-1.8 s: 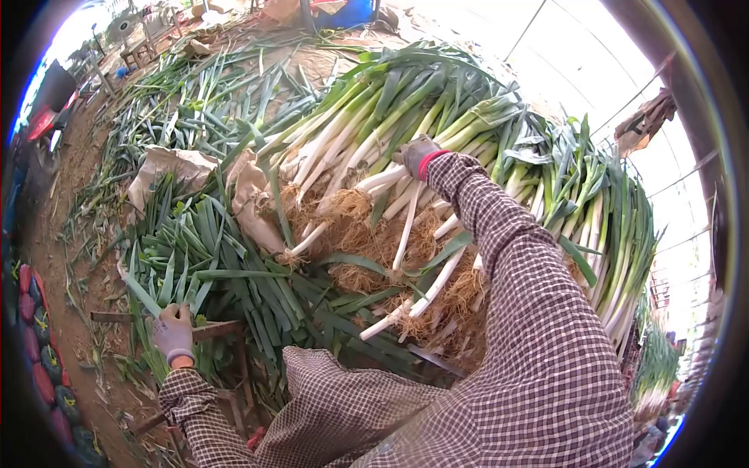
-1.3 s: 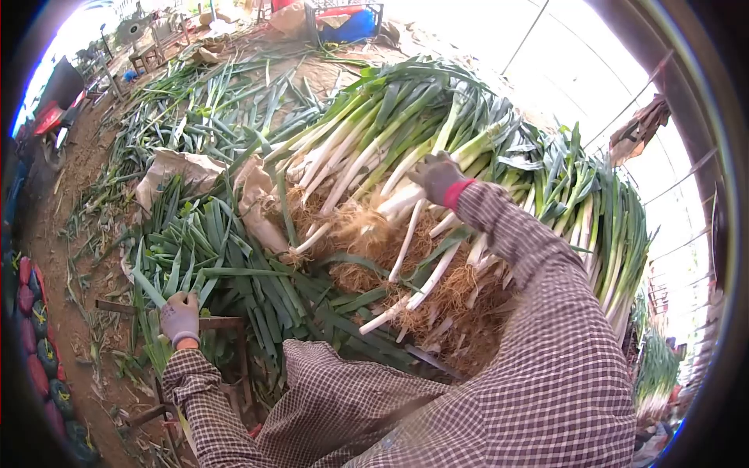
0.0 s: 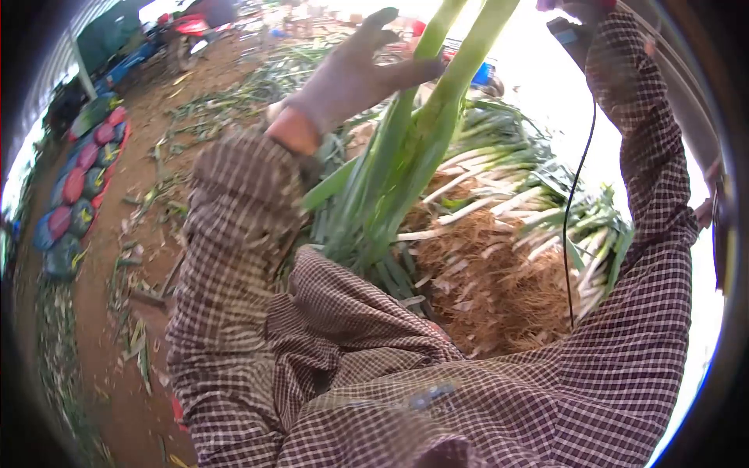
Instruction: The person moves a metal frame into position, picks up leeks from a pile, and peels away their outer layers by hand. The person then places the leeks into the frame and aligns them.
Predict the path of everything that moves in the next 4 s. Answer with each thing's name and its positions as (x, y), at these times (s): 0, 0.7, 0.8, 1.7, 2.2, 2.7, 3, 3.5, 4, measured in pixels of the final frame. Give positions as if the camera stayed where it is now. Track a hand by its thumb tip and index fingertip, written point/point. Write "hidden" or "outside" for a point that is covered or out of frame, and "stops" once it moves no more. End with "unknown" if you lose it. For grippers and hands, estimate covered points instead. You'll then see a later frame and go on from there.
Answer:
metal frame: (234, 260) (234, 260) (234, 260) (234, 260) (234, 260) (231, 277) (226, 279) (220, 284) (220, 282)
pair of thick leeks: (439, 82) (315, 58) (313, 58) (190, 208) (189, 249) (190, 242) stops
left hand: (450, 58)/(404, 7) (336, 94)/(298, 81) (346, 111)/(294, 91) (214, 327)/(210, 324) (196, 337)/(190, 342) (194, 342)/(189, 340) (183, 341)/(181, 337) (176, 344)/(176, 343) (209, 300)/(208, 302)
right hand: outside (296, 71)/(289, 42) (294, 76)/(286, 55) (180, 242)/(170, 239) (191, 269)/(178, 255) (230, 267)/(229, 257) (222, 265)/(226, 260) (219, 280)/(218, 270) (259, 248)/(262, 247)

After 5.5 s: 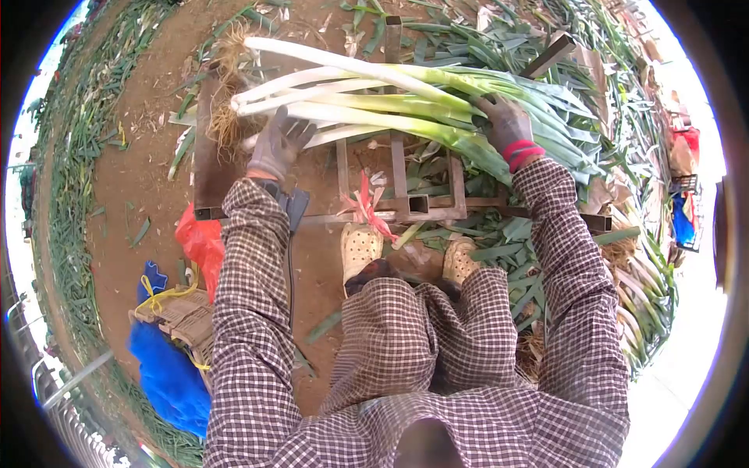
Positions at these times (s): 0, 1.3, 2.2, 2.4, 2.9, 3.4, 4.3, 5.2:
pair of thick leeks: (404, 84) (387, 95) stops
slender leek: (392, 126) (400, 184) (385, 192) (388, 193) (382, 193) (383, 191) (387, 194) (391, 196)
leek: hidden hidden (406, 152) (406, 152) (398, 146) (391, 169) (392, 181) (389, 184)
leek: hidden hidden hidden hidden hidden hidden (389, 129) (384, 162)
left hand: (282, 113)/(295, 109) (303, 182)/(307, 169) (316, 192)/(321, 191) (313, 195)/(320, 197) (315, 191)/(322, 194) (317, 194)/(323, 194) (351, 184)/(348, 177) (334, 167)/(333, 158)
right hand: (483, 120)/(472, 101) (515, 201)/(514, 179) (468, 197)/(454, 174) (465, 204)/(456, 178) (467, 159)/(458, 142) (446, 166)/(432, 157) (424, 153)/(419, 130) (405, 172)/(409, 152)

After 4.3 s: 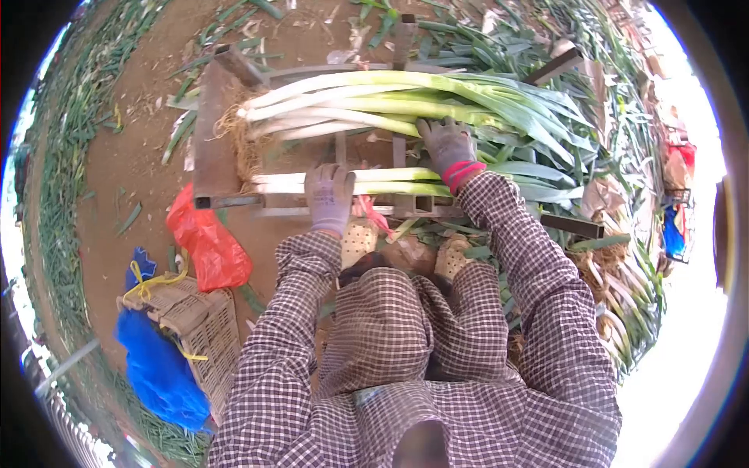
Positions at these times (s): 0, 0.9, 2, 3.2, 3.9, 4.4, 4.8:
pair of thick leeks: (404, 89) (404, 89) (398, 119) (393, 154) (398, 116) (402, 143) (396, 153)
leek: (392, 123) (386, 155) (394, 169) stops
left hand: (351, 175)/(348, 168) (336, 157)/(336, 148) (370, 169)/(368, 159) (335, 156)/(333, 151) (341, 155)/(334, 152) (342, 156)/(334, 152) (343, 147)/(340, 139)
right hand: (426, 148)/(422, 126) (405, 166)/(410, 147) (457, 151)/(446, 129) (431, 159)/(419, 143) (454, 98)/(439, 78) (440, 137)/(425, 120) (431, 147)/(422, 130)

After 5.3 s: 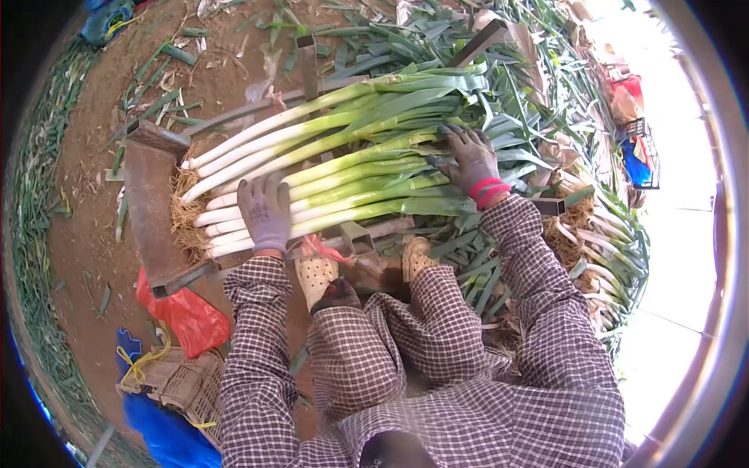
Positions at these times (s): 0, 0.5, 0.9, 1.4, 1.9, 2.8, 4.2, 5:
leek: (328, 143) (328, 143) (304, 157) (297, 150) (300, 143) (299, 160) (323, 157) (323, 157)
long leek: (322, 124) (322, 124) (322, 124) (322, 124) (322, 124) (322, 124) (301, 146) (299, 127)
left hand: (284, 185)/(280, 175) (284, 186)/(281, 177) (282, 190)/(278, 180) (281, 187)/(278, 176) (251, 184)/(236, 179) (253, 180)/(245, 172) (262, 180)/(254, 174) (274, 162)/(272, 153)
right hand: (433, 158)/(443, 125) (384, 158)/(391, 135) (338, 153)/(323, 140) (331, 148)/(318, 135) (323, 149)/(311, 129) (310, 160)/(298, 147) (333, 122)/(325, 121) (327, 110)/(330, 105)

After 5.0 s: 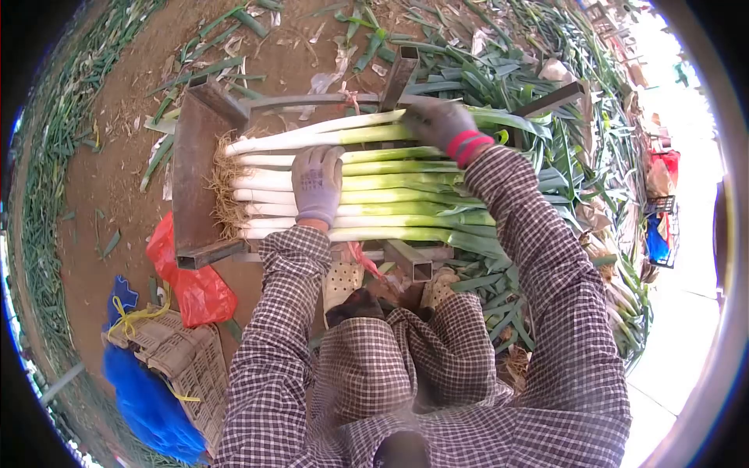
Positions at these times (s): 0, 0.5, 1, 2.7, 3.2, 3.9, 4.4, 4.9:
long leek: (374, 133) (375, 132) (388, 135) hidden (515, 58) hidden hidden hidden
left hand: (341, 161)/(341, 150) (340, 163)/(343, 149) (340, 161)/(340, 150) (336, 164)/(330, 154) (336, 165)/(335, 150) (359, 146)/(357, 128) (697, 230)/(700, 224) (219, 338)/(211, 315)
right hand: (407, 125)/(409, 120) (406, 136)/(400, 124) (446, 143)/(446, 132) (412, 138)/(416, 129) (509, 84)/(501, 67) unknown

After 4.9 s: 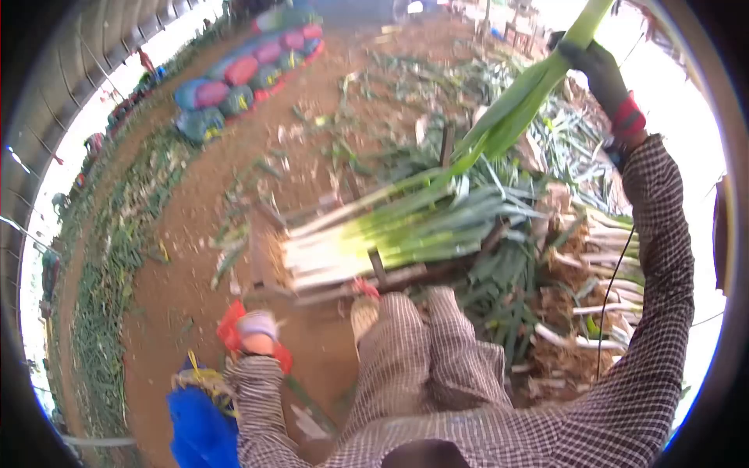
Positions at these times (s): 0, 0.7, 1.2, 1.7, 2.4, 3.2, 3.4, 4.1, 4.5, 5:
long leek: (568, 53) (365, 212) (370, 230) stops
thin leek: (369, 200) (369, 200) (369, 200) (357, 207) (350, 206) (361, 211) (371, 208) (378, 210) stops
left hand: (274, 316)/(271, 309) (344, 234)/(333, 224) (340, 225)/(336, 217) (340, 227)/(337, 218) (339, 229)/(338, 222) (354, 215)/(352, 210) (354, 214)/(354, 209) (350, 218)/(351, 212) (352, 218)/(353, 212) (345, 223)/(344, 218)
right hand: (565, 45)/(557, 39) (381, 198)/(373, 194) (372, 217)/(369, 209) (379, 200)/(372, 194) (377, 193)/(368, 190) (363, 221)/(362, 202) (400, 197)/(397, 187) (409, 188)/(417, 185) (427, 190)/(434, 188) (468, 176)/(472, 160)

